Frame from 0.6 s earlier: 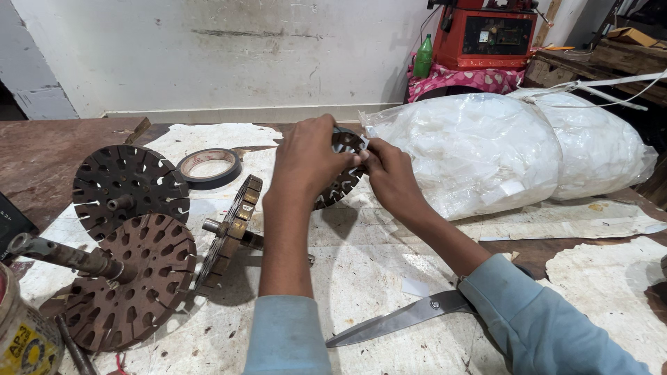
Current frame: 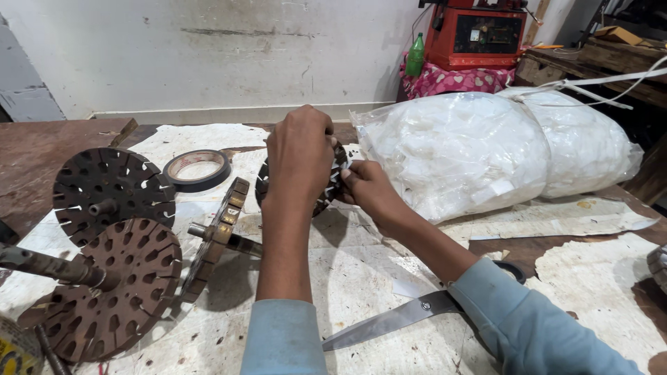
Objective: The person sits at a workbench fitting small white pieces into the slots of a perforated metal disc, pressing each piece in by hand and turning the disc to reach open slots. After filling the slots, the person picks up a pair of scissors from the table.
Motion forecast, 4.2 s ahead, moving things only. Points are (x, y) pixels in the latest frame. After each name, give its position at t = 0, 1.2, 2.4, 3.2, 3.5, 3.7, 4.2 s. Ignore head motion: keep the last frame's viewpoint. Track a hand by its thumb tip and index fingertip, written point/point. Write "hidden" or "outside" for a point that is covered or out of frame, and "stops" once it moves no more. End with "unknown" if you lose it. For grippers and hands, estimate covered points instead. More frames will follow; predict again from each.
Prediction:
slotted metal disc with white inserts: (302, 175) (279, 171) stops
black-handled scissors: (426, 306) (426, 306) (349, 123) (373, 92) (368, 87) (312, 116) (312, 112)
left hand: (331, 135)/(331, 136) (413, 275)/(379, 233) (378, 132)/(391, 128) (358, 122)/(371, 102) (351, 90)/(345, 83) (316, 101)/(320, 104) (312, 95)/(318, 94)
right hand: (343, 167)/(335, 179) (391, 195)/(387, 168) (408, 92)/(383, 114) (385, 102)/(384, 117) (382, 114)/(387, 115) (351, 139)/(350, 143) (333, 162)/(335, 159)

